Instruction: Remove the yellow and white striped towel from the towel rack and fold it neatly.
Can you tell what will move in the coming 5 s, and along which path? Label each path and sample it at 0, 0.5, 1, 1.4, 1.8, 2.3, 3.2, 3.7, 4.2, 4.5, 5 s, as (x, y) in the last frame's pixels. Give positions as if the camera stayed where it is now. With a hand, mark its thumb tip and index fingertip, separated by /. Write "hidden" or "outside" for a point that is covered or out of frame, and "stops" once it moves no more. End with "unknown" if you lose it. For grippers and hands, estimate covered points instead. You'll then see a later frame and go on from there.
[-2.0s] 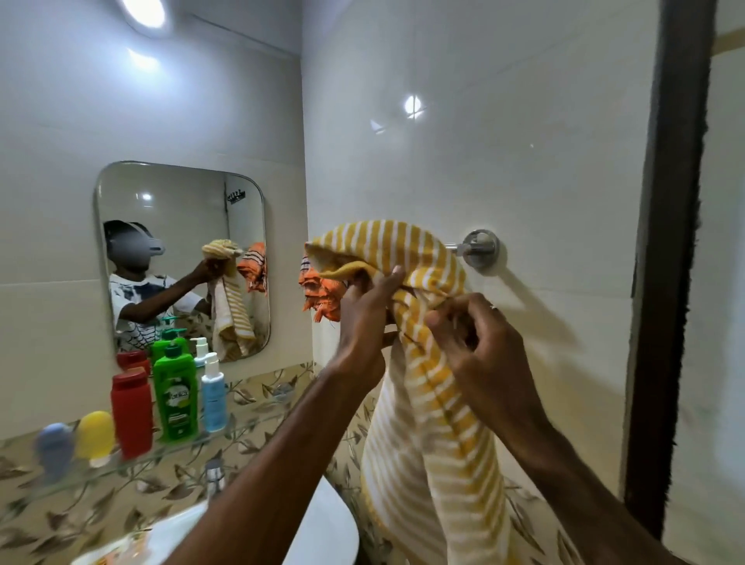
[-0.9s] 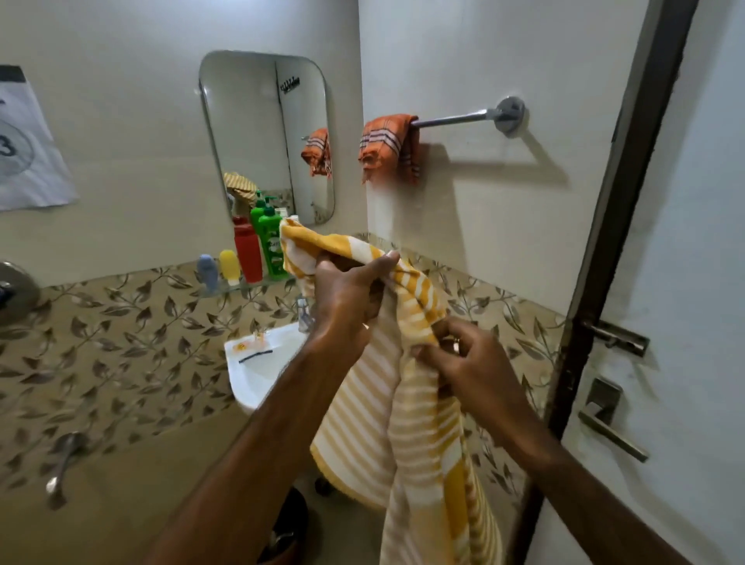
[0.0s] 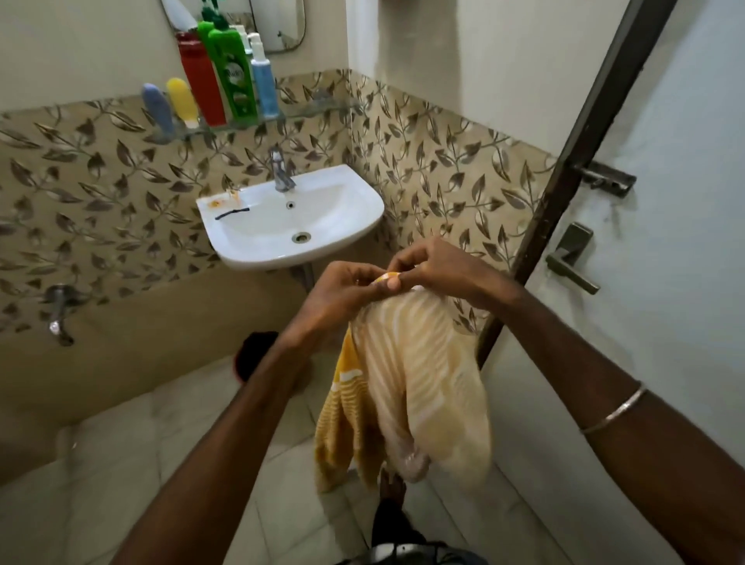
yellow and white striped towel: (402, 379) (358, 384) (362, 408) (342, 396) (341, 389) (365, 400) (376, 402) (417, 383) (412, 368) (397, 373) (383, 382)
left hand: (399, 284)/(403, 286) (336, 267)/(333, 285) (334, 326)/(337, 326) (275, 313)/(278, 317) (250, 321)/(251, 325) (364, 326)/(362, 320) (382, 345)/(383, 355) (406, 330)/(397, 349) (402, 319)/(397, 325) (388, 322)/(385, 321) (372, 332)/(368, 339)
right hand: (384, 284)/(386, 288) (406, 309)/(410, 319) (390, 362)/(391, 360) (448, 378)/(437, 365) (444, 313)/(440, 317) (355, 319)/(348, 312) (391, 341)/(366, 317) (414, 319)/(415, 317) (413, 317)/(378, 287) (394, 327)/(362, 308) (389, 309)/(385, 307)

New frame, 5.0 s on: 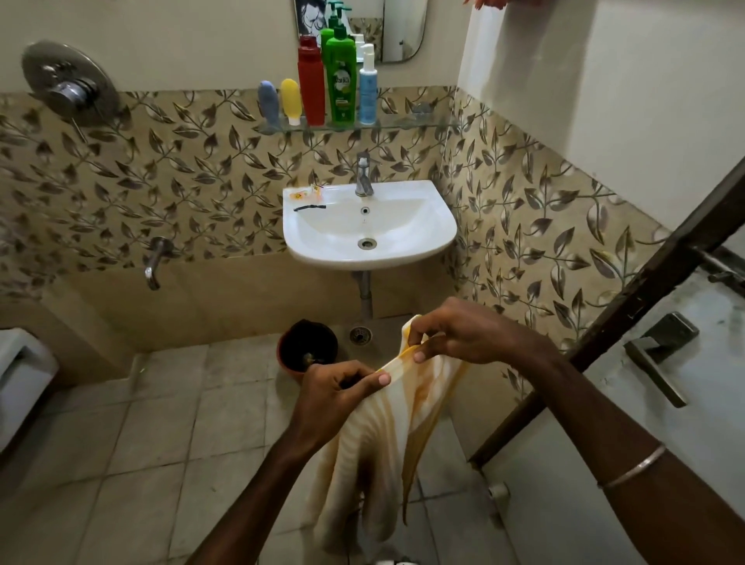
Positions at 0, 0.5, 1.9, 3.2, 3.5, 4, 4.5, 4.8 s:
left hand: (387, 376)/(383, 380) (402, 373)/(398, 373) (378, 368)/(380, 381) (378, 369)/(377, 390) (394, 367)/(390, 384) (383, 371)/(383, 383) (381, 371)/(381, 381) (388, 378)/(384, 383)
right hand: (414, 355)/(410, 351) (404, 388)/(380, 361) (429, 339)/(432, 343) (454, 321)/(457, 324) (391, 394)/(374, 375) (422, 345)/(429, 347) (429, 364)/(410, 344) (399, 373)/(401, 375)

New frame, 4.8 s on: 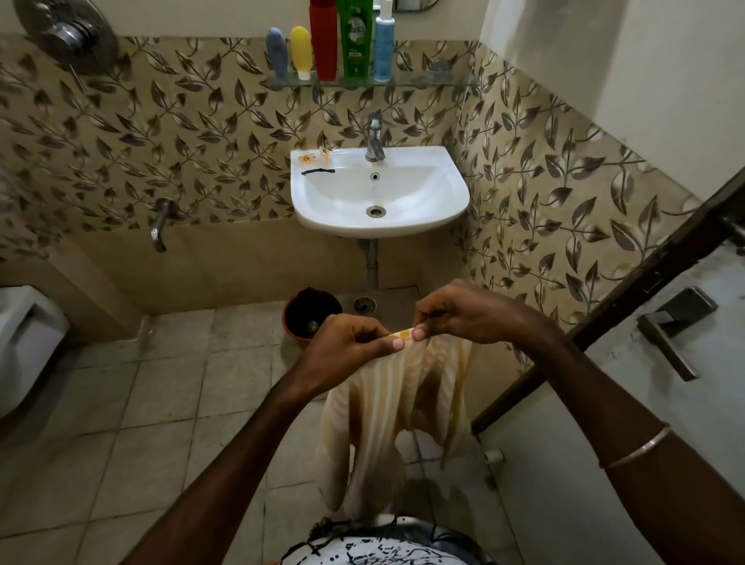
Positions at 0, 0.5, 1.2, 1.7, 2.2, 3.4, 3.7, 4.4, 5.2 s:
yellow and white striped towel: (390, 402) (390, 400) (401, 389) (385, 406) (372, 413) (412, 368) (396, 374) (372, 410) (396, 409)
left hand: (401, 340)/(396, 346) (390, 346)/(384, 350) (387, 338)/(371, 348) (389, 344)/(379, 350) (397, 349)/(391, 344) (340, 336)/(340, 335) (360, 311)/(367, 303) (380, 329)/(385, 302) (379, 335)/(389, 316)
right hand: (412, 336)/(415, 338) (439, 326)/(438, 329) (462, 323)/(452, 313) (429, 330)/(428, 332) (396, 365)/(378, 349) (477, 307)/(473, 299) (466, 338)/(454, 324) (397, 340)/(390, 333) (391, 330)/(395, 336)

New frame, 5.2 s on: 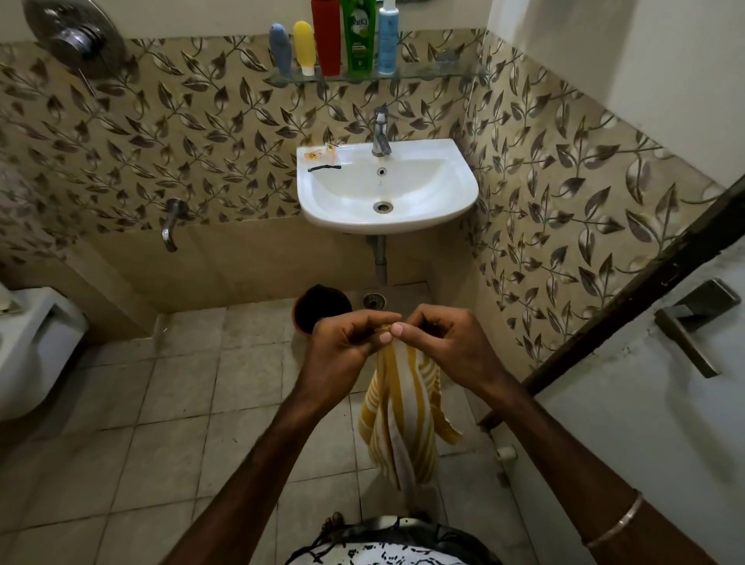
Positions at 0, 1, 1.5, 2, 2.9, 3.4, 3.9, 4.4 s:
yellow and white striped towel: (402, 408) (391, 409) (394, 405) (382, 396) (380, 393) (386, 404) (371, 406) (373, 394)
left hand: (384, 333)/(393, 313) (383, 319)/(387, 299) (375, 316)/(376, 300) (363, 310)/(368, 294) (370, 282)/(360, 278) (396, 330)/(400, 320) (357, 322)/(362, 316) (335, 316)/(340, 311)
right hand: (396, 327)/(400, 333) (398, 332)/(387, 318) (403, 335)/(394, 325) (404, 364)/(400, 356) (399, 329)/(396, 325) (405, 345)/(398, 330) (417, 343)/(411, 338) (420, 329)/(415, 331)

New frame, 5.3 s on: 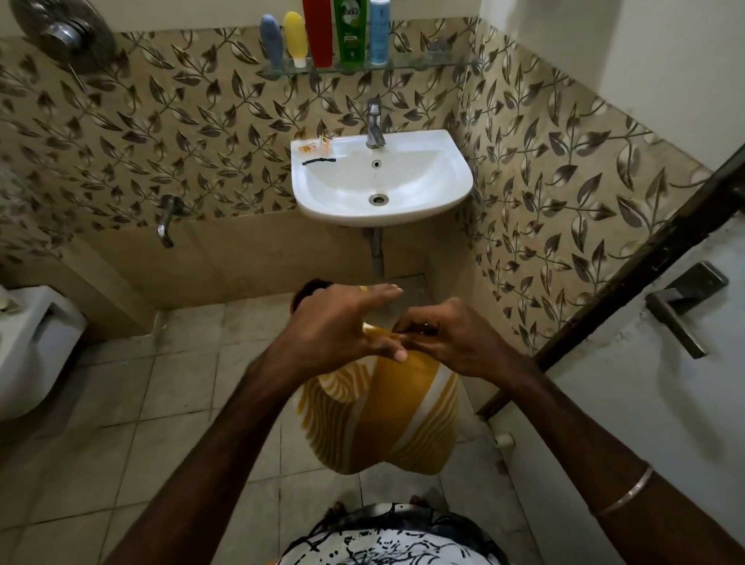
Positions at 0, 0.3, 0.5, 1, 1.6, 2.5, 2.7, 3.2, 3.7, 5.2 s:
yellow and white striped towel: (382, 405) (400, 413) (396, 415) (376, 392) (375, 391) (385, 404) (383, 397) (380, 385) (391, 400) (407, 390)
left hand: (405, 358)/(403, 290) (407, 348)/(409, 327) (403, 334)/(408, 324) (356, 318)/(365, 307) (333, 321)/(337, 308) (384, 330)/(391, 315) (369, 328)/(373, 312) (350, 322)/(353, 308) (415, 360)/(412, 313) (404, 325)/(399, 315)
right hand: (396, 335)/(393, 333) (407, 336)/(404, 331) (408, 339)/(404, 330) (430, 342)/(424, 331) (426, 331)/(429, 322) (426, 340)/(424, 329) (433, 338)/(430, 324) (425, 332)/(429, 317) (401, 335)/(410, 324) (442, 309)/(443, 298)

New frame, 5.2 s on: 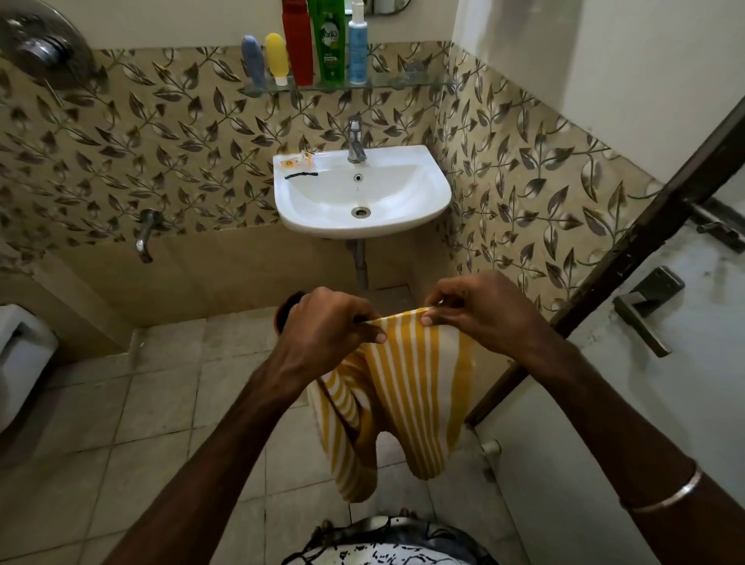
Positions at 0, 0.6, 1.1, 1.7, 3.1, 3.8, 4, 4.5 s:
yellow and white striped towel: (390, 396) (368, 389) (355, 386) (363, 402) (381, 397) (375, 390) (379, 383) (359, 361)
left hand: (385, 332)/(380, 322) (379, 324)/(369, 314) (344, 261)/(330, 274) (362, 309)/(365, 289) (357, 289)/(372, 278) (365, 300)/(379, 285) (349, 289)/(368, 281) (294, 256)/(320, 239)
right hand: (422, 316)/(423, 305) (437, 320)/(438, 309) (408, 357)/(388, 345) (378, 315)/(372, 308) (396, 315)/(395, 306) (372, 313)/(378, 285) (381, 331)/(369, 302) (411, 357)/(395, 331)

